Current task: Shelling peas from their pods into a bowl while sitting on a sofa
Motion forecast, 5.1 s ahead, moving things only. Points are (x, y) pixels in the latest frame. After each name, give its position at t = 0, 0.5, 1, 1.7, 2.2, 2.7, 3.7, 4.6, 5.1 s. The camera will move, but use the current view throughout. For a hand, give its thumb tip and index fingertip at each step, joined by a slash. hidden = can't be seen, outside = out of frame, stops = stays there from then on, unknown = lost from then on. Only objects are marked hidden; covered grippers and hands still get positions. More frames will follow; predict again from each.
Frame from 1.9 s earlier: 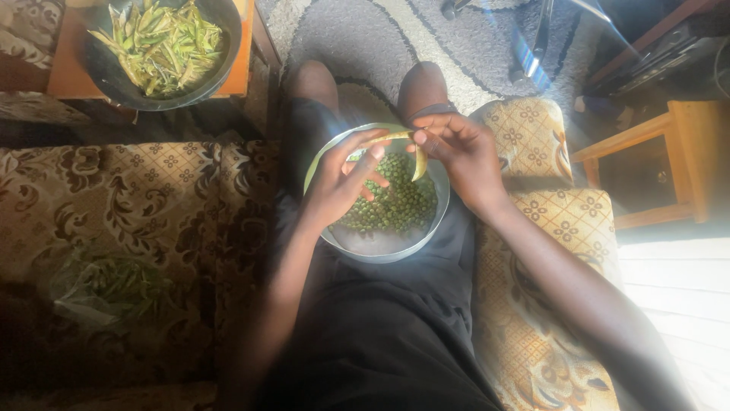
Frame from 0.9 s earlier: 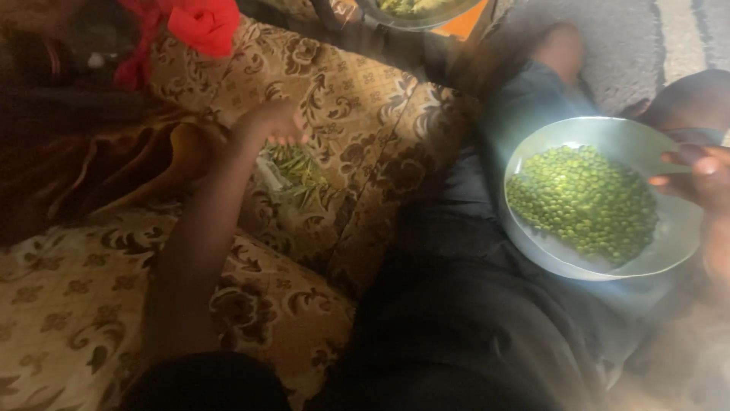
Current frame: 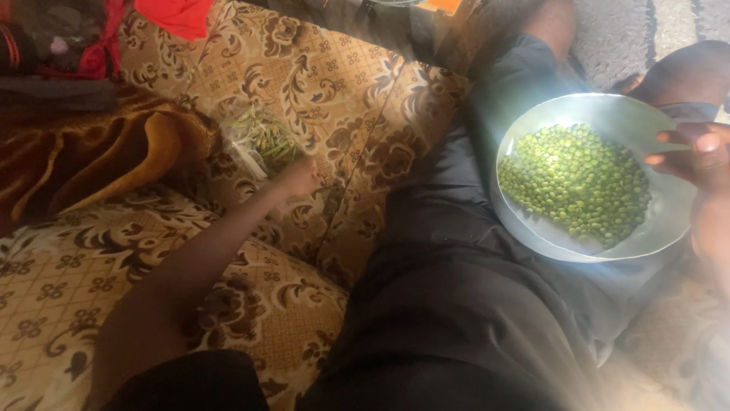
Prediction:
green pea pod: hidden (328, 196) (506, 105) (670, 156) (670, 165) (660, 162) (665, 144) outside (656, 147)
left hand: (316, 179)/(305, 179) (335, 194)/(322, 194) (510, 131)/(511, 117) (659, 167)/(658, 152) (664, 174)/(668, 156) (655, 169)/(659, 155) (617, 139)/(611, 133) (646, 162)/(638, 170) (621, 149)/(626, 145)
right hand: (709, 132)/(675, 136) (709, 134)/(681, 136) (664, 155)/(662, 143) (679, 161)/(692, 149) (674, 158)/(677, 149) (666, 159)/(663, 156) (713, 139)/(705, 139) outside outside

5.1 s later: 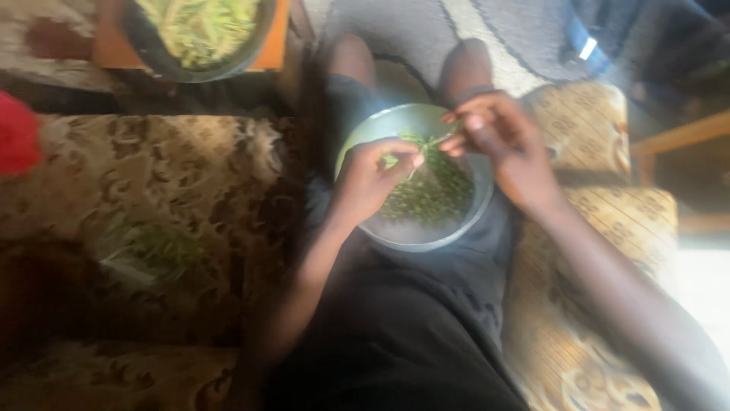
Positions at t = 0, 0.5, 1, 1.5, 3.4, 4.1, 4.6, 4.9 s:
yellow pea pod: hidden hidden hidden hidden hidden hidden (262, 232) (342, 187)
left hand: (413, 153)/(416, 148) (299, 28)/(319, 15) (422, 110)/(452, 105) (442, 155)/(437, 132) (197, 30)/(184, 33) (276, 266)/(288, 243) (262, 234)/(261, 233) (337, 191)/(329, 178)
right hand: (469, 118)/(462, 107) (462, 131)/(457, 111) (439, 151)/(440, 136) (446, 145)/(449, 130) (457, 144)/(455, 126) (449, 134)/(458, 110) (453, 144)/(454, 119) (425, 193)/(422, 167)

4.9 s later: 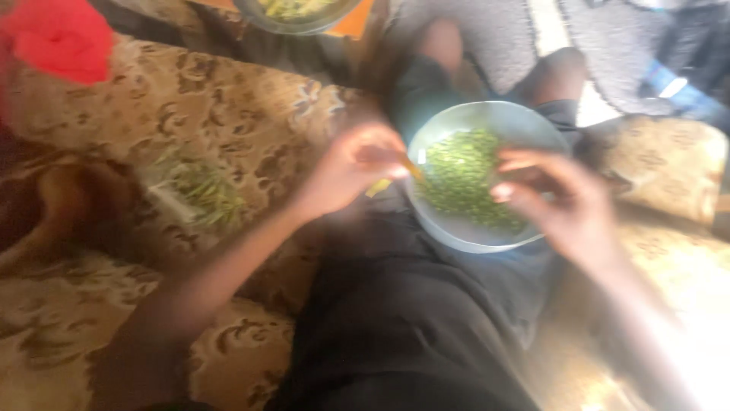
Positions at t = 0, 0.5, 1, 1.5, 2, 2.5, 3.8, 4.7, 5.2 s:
yellow pea pod: (411, 169) (539, 149) (526, 161) (529, 156) (535, 150) (534, 150) hidden (536, 143) (534, 147)
yellow-green pea pod: (378, 187) (478, 188) hidden hidden hidden hidden hidden (479, 149) (476, 150)
left hand: (404, 172)/(400, 157) (498, 170)/(501, 138) (524, 153)/(533, 143) (533, 152)/(541, 137) (528, 154)/(533, 139) (528, 157)/(529, 142) (489, 205)/(499, 207) (528, 165)/(517, 153) (531, 165)/(516, 145)
right hand: (500, 194)/(503, 167) (556, 147)/(554, 137) (548, 152)/(543, 141) (540, 149)/(544, 134) (528, 152)/(538, 135) (532, 151)/(546, 134) (604, 120)/(591, 113) (529, 151)/(538, 137) (527, 154)/(536, 131)

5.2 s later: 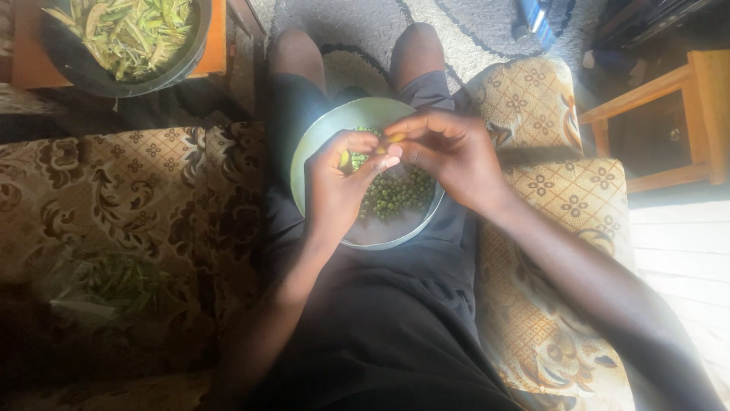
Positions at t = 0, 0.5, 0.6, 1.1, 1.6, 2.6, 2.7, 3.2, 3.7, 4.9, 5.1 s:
yellow pea pod: (391, 139) (394, 132) (395, 132) (389, 135) (388, 136) (399, 152) (395, 151) (387, 157) (386, 181) (351, 144) (382, 162)
yellow-green pea pod: (343, 159) (346, 161) (345, 161) (343, 163) hidden hidden hidden hidden hidden (301, 153) (323, 156)
left hand: (397, 156)/(379, 141) (395, 156)/(381, 136) (393, 155)/(380, 137) (391, 150)/(380, 138) (390, 153)/(381, 140) (400, 163)/(395, 152) (399, 161)/(399, 150) (386, 155)/(387, 154) (382, 156)/(378, 141) (335, 128)/(334, 114) (361, 135)/(359, 120)
right hand: (387, 149)/(384, 126) (391, 142)/(397, 101) (392, 140)/(396, 101) (396, 137)/(392, 113) (393, 139)/(394, 120) (401, 150)/(404, 143) (400, 148)/(403, 143) (393, 154)/(397, 150) (394, 163)/(398, 167) (393, 169)/(378, 143) (387, 171)/(373, 147)

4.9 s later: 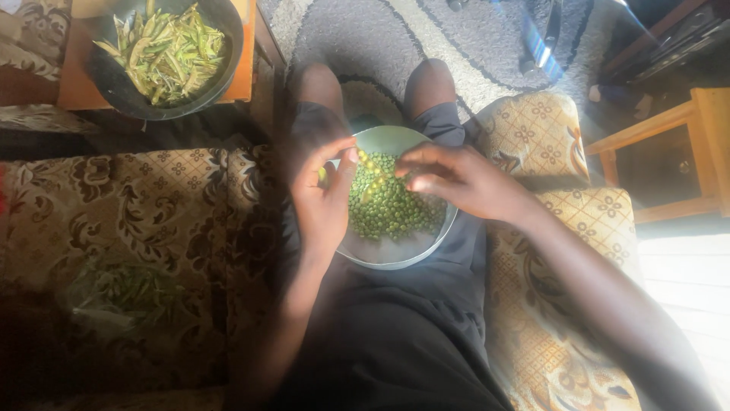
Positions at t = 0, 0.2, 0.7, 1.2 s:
yellow pea pod: (370, 167) (398, 184) (406, 165) (405, 171)
yellow-green pea pod: (323, 174) (343, 177) (351, 179) hidden
left hand: (356, 152)/(355, 139) (379, 159)/(377, 146) (391, 169)/(384, 138) (396, 174)/(394, 162)
right hand: (408, 190)/(395, 167) (403, 193)/(390, 170) (407, 170)/(413, 175) (414, 173)/(408, 170)

